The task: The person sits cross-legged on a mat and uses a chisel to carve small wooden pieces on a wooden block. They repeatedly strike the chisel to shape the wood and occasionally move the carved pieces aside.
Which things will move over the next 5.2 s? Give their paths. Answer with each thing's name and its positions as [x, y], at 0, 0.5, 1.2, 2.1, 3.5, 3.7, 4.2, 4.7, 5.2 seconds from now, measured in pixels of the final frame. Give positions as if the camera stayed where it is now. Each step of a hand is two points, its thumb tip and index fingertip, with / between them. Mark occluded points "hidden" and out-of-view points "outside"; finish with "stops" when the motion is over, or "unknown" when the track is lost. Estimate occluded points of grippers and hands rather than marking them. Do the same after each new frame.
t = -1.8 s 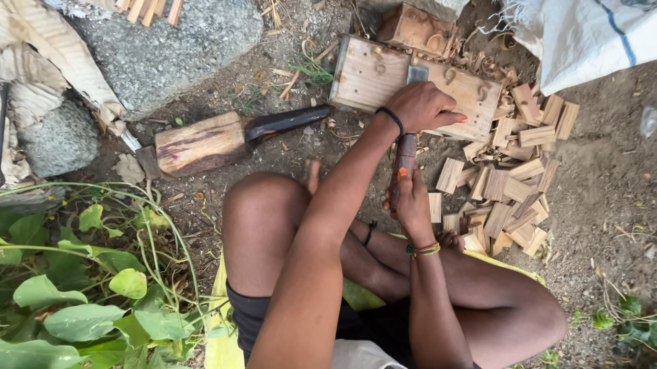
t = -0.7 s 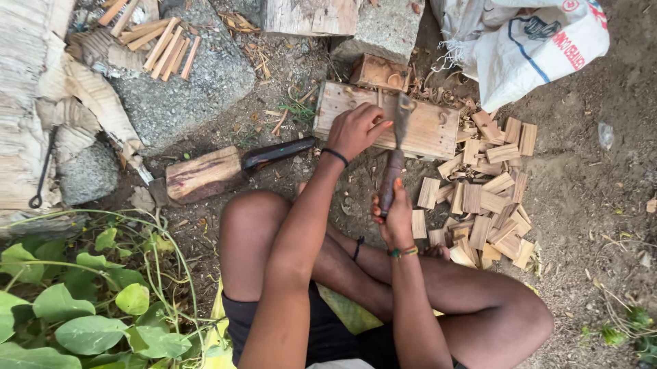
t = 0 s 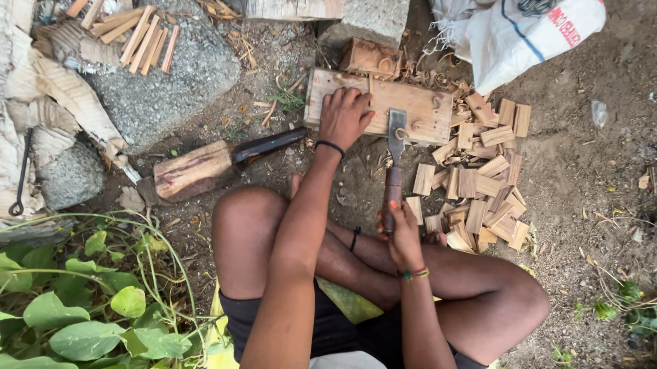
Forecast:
wide chisel with dark wooden handle: [395, 169] [398, 171] [391, 173] [382, 167] [377, 143] [380, 138] [377, 141] [393, 152] [409, 151]
left hand: [373, 116]/[368, 98] [370, 111]/[361, 100] [433, 163]/[438, 129] [426, 152]/[407, 152] [423, 127]/[401, 132] [426, 123]/[405, 120] [418, 120]/[406, 119] [429, 136]/[417, 135] [387, 107]/[370, 76]
right hand: [395, 203]/[389, 208] [399, 203]/[390, 208] [385, 210]/[391, 196] [384, 203]/[395, 182] [374, 175]/[384, 160] [375, 171]/[389, 154] [384, 169]/[386, 154] [403, 176]/[401, 160] [410, 182]/[416, 167]

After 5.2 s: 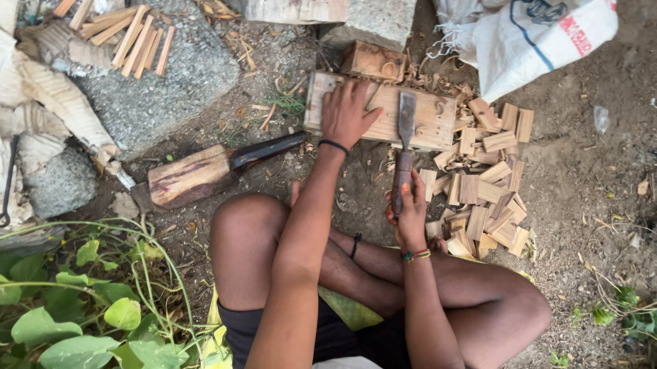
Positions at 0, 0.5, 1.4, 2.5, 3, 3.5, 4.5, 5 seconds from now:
wide chisel with dark wooden handle: [404, 154] [406, 165] [403, 174] [386, 168] [383, 161] [386, 147] [389, 146] [392, 142]
left hand: [382, 109]/[365, 77] [369, 118]/[363, 110] [439, 164]/[441, 136] [427, 152]/[407, 150] [427, 147]/[407, 145] [431, 129]/[408, 130] [383, 115]/[374, 95] [376, 124]/[375, 101]
right hand: [405, 185]/[412, 169] [405, 196]/[412, 181] [406, 207]/[413, 190] [388, 201]/[393, 186] [383, 198]/[390, 183] [386, 179]/[391, 167] [400, 168]/[386, 173] [406, 167]/[387, 173]

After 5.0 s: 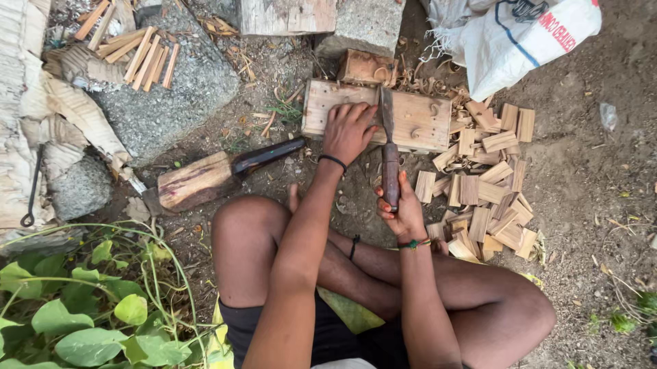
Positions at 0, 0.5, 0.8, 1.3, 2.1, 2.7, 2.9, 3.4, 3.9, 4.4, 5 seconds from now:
wide chisel with dark wooden handle: [390, 148] [391, 155] [392, 171] [401, 179] [388, 177] [385, 170] [384, 168] [383, 160] [380, 141] [380, 138] [393, 147]
left hand: [374, 130]/[372, 108] [374, 126]/[369, 106] [373, 125]/[366, 110] [427, 170]/[431, 133] [419, 164]/[410, 157] [412, 148]/[418, 140] [407, 144]/[418, 137] [406, 135]/[419, 128] [403, 119]/[413, 114] [393, 117]/[395, 108] [381, 121]/[371, 97]
right hand: [405, 172]/[387, 178] [404, 181]/[390, 189] [403, 198]/[392, 207] [405, 211]/[400, 215] [394, 206]/[389, 209] [383, 201]/[382, 209] [380, 199]/[380, 205] [377, 190]/[377, 196] [372, 169]/[374, 177] [376, 169]/[368, 174] [385, 175]/[380, 180]

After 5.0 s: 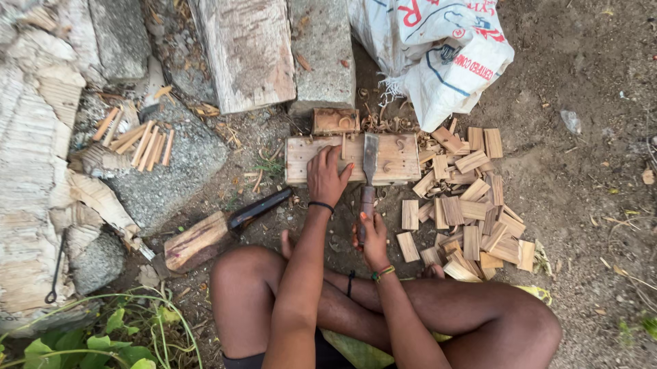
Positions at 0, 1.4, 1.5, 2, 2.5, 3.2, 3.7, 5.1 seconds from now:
wide chisel with dark wooden handle: [368, 187] [371, 208] [368, 205] [364, 200] [360, 210] [344, 199] [341, 207] [335, 204]
thin pale wooden stick: [343, 146] [249, 159] [188, 152] [80, 144] stops
left hand: [351, 165]/[337, 146] [248, 166]/[243, 164] [195, 158]/[194, 157] [137, 151]/[92, 144] [224, 202]/[211, 190] [444, 234]/[457, 206] [492, 248]/[509, 226] [456, 251]/[462, 251]
right hand: [364, 214]/[362, 219] [368, 237]/[370, 241] [364, 236]/[367, 239] [356, 229]/[359, 233] [350, 237]/[356, 240] [333, 236]/[345, 234] [328, 236]/[339, 235] [323, 235]/[334, 233]

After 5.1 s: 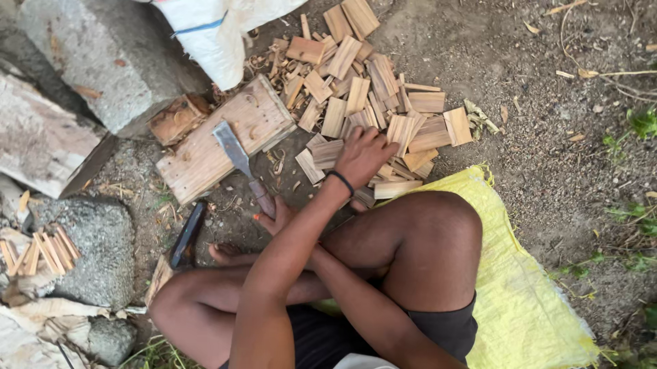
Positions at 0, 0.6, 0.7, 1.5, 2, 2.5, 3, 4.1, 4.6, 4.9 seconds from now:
wide chisel with dark wooden handle: [254, 179] [267, 172] [267, 166] [272, 167] [273, 169] [274, 168] [271, 171] stops
flat pale wooden stick: hidden [204, 227] [183, 226] [129, 204] [162, 185] [158, 174] [155, 174] [164, 163] [167, 158] [151, 168]
left hand: [382, 155]/[391, 150] [242, 208]/[243, 198] [218, 208]/[219, 198] [193, 173]/[167, 158] [219, 169]/[201, 155] [214, 167]/[201, 151] [212, 164]/[195, 149] [199, 151]/[194, 149] [205, 139]/[202, 148] [195, 139]/[191, 151]
right hand: [257, 216]/[274, 204] [276, 202]/[284, 207] [274, 201]/[285, 205] [280, 202]/[286, 201] [278, 204]/[288, 203] [277, 204]/[287, 202] [273, 207]/[284, 204] [269, 208]/[279, 207] [269, 211]/[280, 209] [274, 211]/[286, 210]

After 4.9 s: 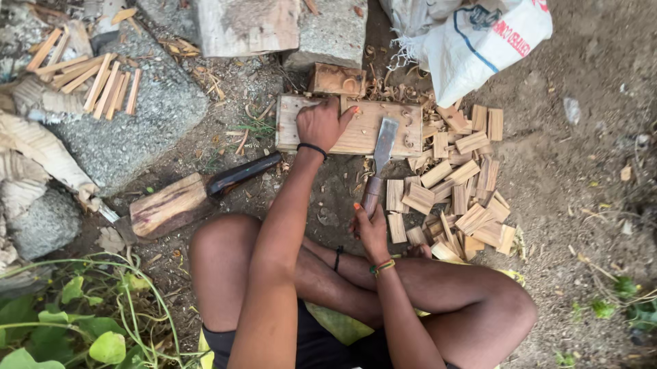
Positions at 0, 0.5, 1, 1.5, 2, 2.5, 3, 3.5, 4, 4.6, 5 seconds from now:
wide chisel with dark wooden handle: [377, 176] [376, 189] [359, 194] [355, 194] [357, 193] [355, 191] [354, 183] [354, 154] [354, 153] [385, 163] [393, 191]
left hand: [353, 110]/[332, 113] [402, 172]/[401, 148] [401, 183]/[380, 183] [397, 179]/[382, 179] [396, 176]/[376, 179] [395, 169]/[375, 174] [395, 166]/[375, 171] [398, 142]/[374, 142] [395, 127]/[379, 124] [392, 155]/[386, 143] [356, 140]/[345, 114]
right hand: [357, 206]/[361, 211] [368, 224]/[388, 201] [362, 224]/[371, 205] [360, 225]/[368, 205] [362, 224]/[370, 205] [359, 219]/[367, 201] [356, 213]/[363, 195] [351, 183]/[360, 167] [350, 172]/[358, 158] [387, 194]/[394, 177] [390, 221]/[400, 203]

